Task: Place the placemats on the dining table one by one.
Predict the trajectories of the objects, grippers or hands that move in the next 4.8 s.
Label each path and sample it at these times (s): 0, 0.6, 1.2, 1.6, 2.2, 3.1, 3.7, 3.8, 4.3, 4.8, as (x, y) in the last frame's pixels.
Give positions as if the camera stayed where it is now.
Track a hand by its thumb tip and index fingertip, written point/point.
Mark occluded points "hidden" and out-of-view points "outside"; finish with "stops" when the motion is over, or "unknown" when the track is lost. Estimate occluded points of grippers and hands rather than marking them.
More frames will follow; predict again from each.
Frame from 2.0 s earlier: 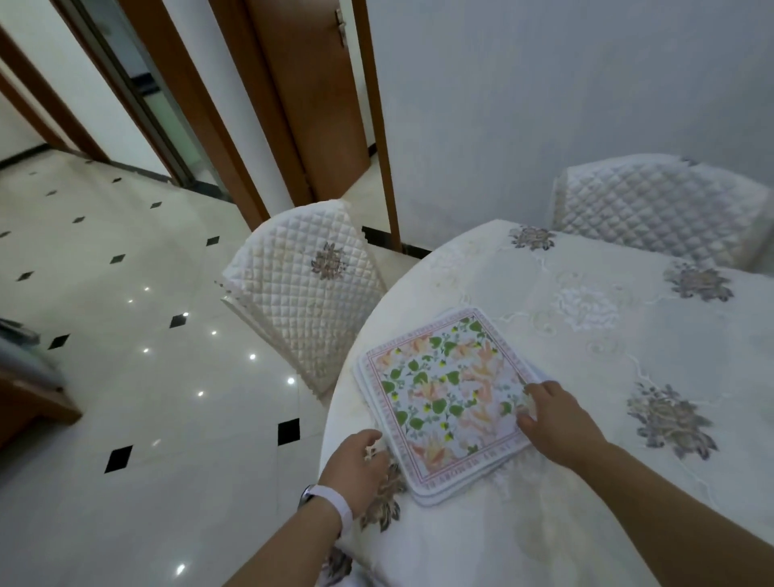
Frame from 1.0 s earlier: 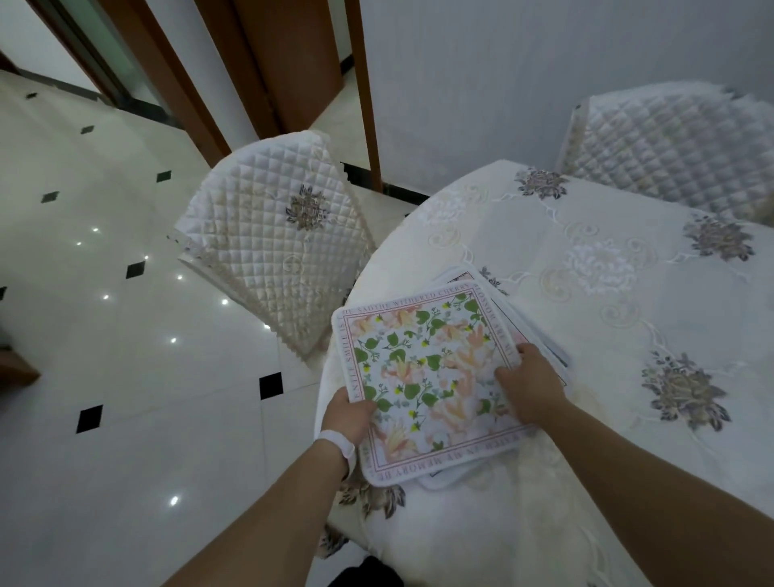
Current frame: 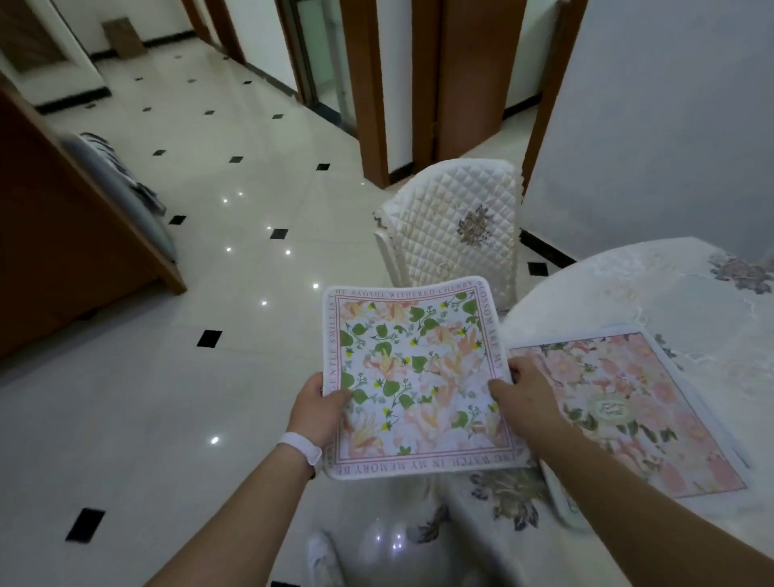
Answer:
placemat with green leaves and peach lilies: (418, 378) (220, 335) (228, 261) (261, 186) (286, 135) (399, 94) (488, 82) (501, 75) (550, 72) (636, 91)
left hand: (347, 392)/(350, 376) (166, 355)/(169, 343) (183, 273)/(185, 263) (217, 196)/(222, 191) (259, 140)/(260, 133) (378, 92)/(382, 88) (473, 77)/(478, 76) (488, 73)/(493, 70) (546, 75)/(550, 74) (629, 86)/(636, 86)
right hand: (492, 380)/(493, 372) (284, 327)/(280, 321) (284, 264)/(278, 260) (313, 190)/(306, 187) (318, 146)/(319, 145) (421, 114)/(423, 111) (499, 104)/(502, 105) (509, 99)/(513, 100) (546, 93)/(552, 93) (632, 117)/(636, 119)

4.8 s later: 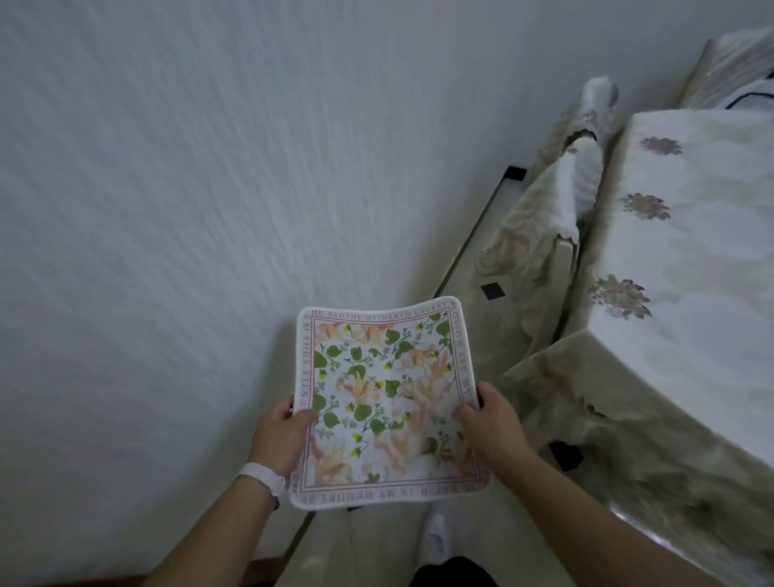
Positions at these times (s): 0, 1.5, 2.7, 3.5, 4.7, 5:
placemat with green leaves and peach lilies: (385, 402) (562, 141) (681, 139) (682, 148) (682, 156) (682, 156)
left hand: (318, 413)/(323, 400) (519, 125)/(524, 123) (670, 106)/(674, 108) (683, 116)/(685, 120) (722, 156)/(744, 161) (724, 156)/(747, 158)
right hand: (461, 406)/(457, 399) (612, 139)/(611, 137) (699, 147)/(699, 147) (679, 153)/(679, 154) (722, 155)/(743, 162) (722, 157)/(746, 162)

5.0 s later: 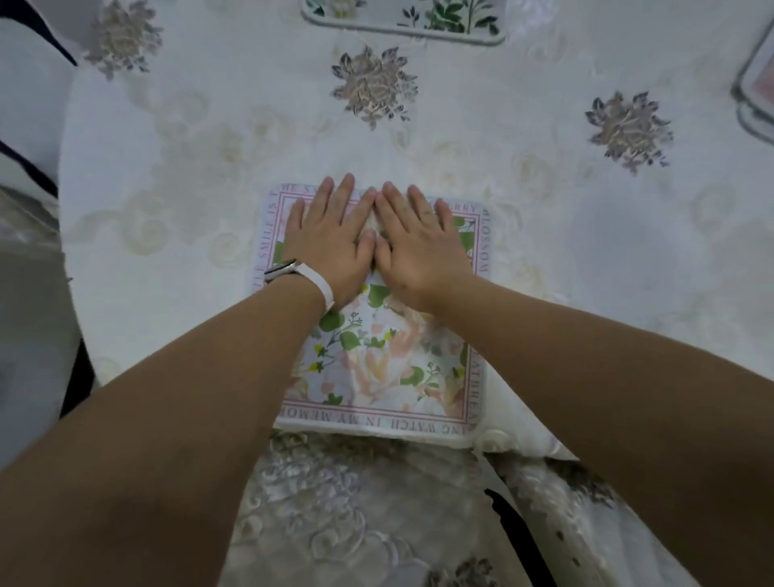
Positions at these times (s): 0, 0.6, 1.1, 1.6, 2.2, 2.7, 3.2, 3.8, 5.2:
left hand: (369, 228)/(366, 184) (356, 283)/(346, 234) (329, 300)/(298, 248) (358, 365)/(348, 301) (304, 366)/(297, 312) (335, 391)/(333, 340) (241, 379)/(235, 332) (418, 441)/(418, 385) outside
right hand: (379, 234)/(383, 190) (403, 281)/(414, 234) (430, 296)/(452, 248) (356, 346)/(361, 297) (415, 360)/(425, 310) (349, 389)/(357, 333) (473, 402)/(478, 348) (621, 437)/(613, 382) outside

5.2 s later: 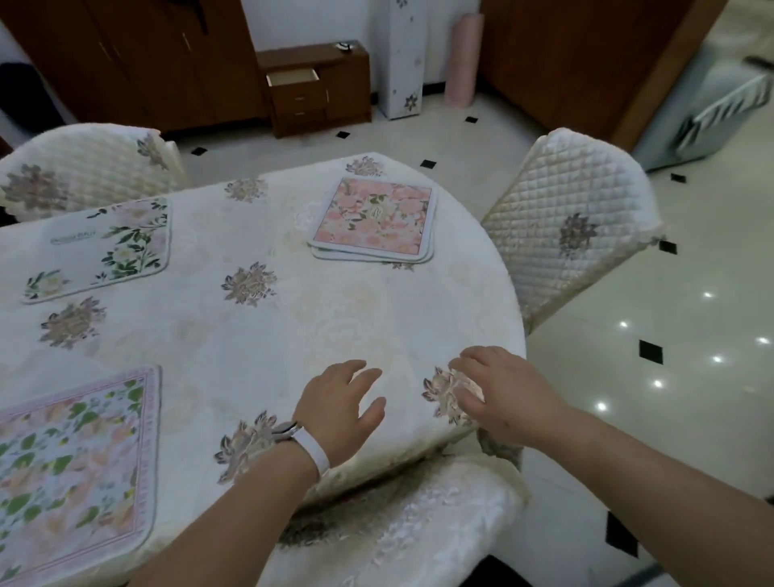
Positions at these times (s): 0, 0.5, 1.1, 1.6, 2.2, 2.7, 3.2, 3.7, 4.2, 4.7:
pink floral placemat: (376, 217) (376, 217) (376, 217) (376, 217) (376, 217) (376, 217) (380, 219) (387, 219) (377, 262) (349, 357)
left hand: (380, 399)/(375, 375) (505, 367)/(489, 348) (640, 308)/(617, 292) (528, 266)/(499, 265) (435, 250)/(418, 245) (389, 235)/(378, 240) (371, 241)/(354, 253) (388, 245)/(381, 247) (391, 299)/(382, 300) (379, 412)/(369, 418)
right hand: (456, 384)/(450, 365) (588, 350)/(578, 332) (707, 292)/(690, 280) (607, 238)/(591, 234) (498, 210)/(487, 207) (434, 190)/(427, 187) (404, 182)/(403, 181) (411, 182)/(408, 180) (392, 211)/(390, 208) (352, 289)/(349, 286)

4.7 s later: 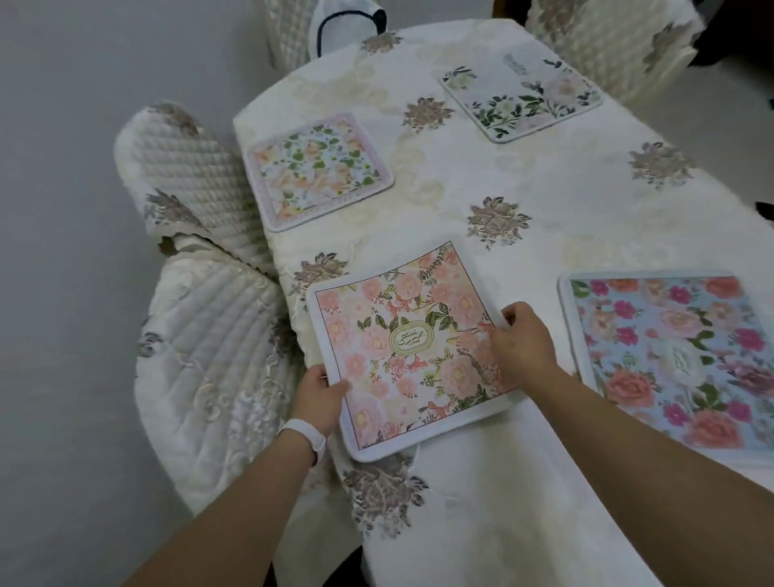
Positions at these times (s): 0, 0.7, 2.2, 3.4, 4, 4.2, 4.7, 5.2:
pink floral placemat: (411, 341) (392, 327) stops
left hand: (345, 380)/(342, 371) (331, 363)/(329, 358) (334, 308)/(301, 290) (399, 382)/(380, 351) (354, 415)/(335, 384) (369, 425)/(368, 398) (383, 458)/(376, 424) (397, 504)/(393, 451)
right hand: (496, 327)/(500, 322) (478, 314)/(478, 302) (428, 274)/(445, 251) (408, 381)/(408, 347) (484, 395)/(508, 355) (496, 401)/(512, 364) (512, 395)/(515, 370) (564, 484)/(572, 451)

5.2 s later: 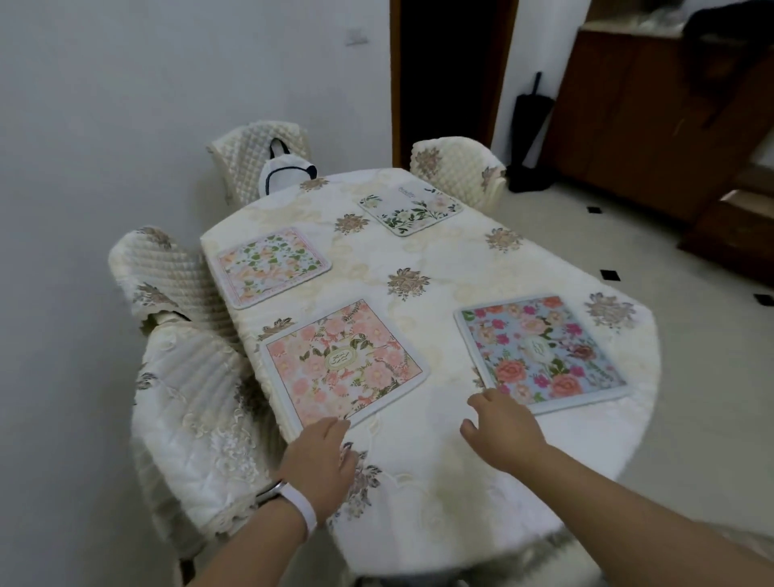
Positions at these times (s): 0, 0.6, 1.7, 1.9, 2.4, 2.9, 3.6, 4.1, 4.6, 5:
blue placemat with pink roses: (541, 351) (541, 351) (532, 355) (532, 355) (537, 376) (530, 405) stops
left hand: (354, 445)/(348, 421) (435, 457)/(433, 429) (501, 369)/(472, 368) (500, 371)/(504, 369) (519, 410)/(516, 399) (507, 465)/(509, 458) (486, 414)/(477, 405) (488, 374)/(481, 351) (479, 373)/(457, 350) (483, 397)/(457, 368)
right hand: (464, 414)/(469, 400) (578, 475)/(588, 456) (610, 359)/(624, 349) (607, 355)/(616, 348) (616, 372)/(609, 363) (610, 397)/(604, 388) (572, 378)/(574, 362) (492, 360)/(483, 345) (514, 351)/(514, 334) (549, 376)/(555, 358)

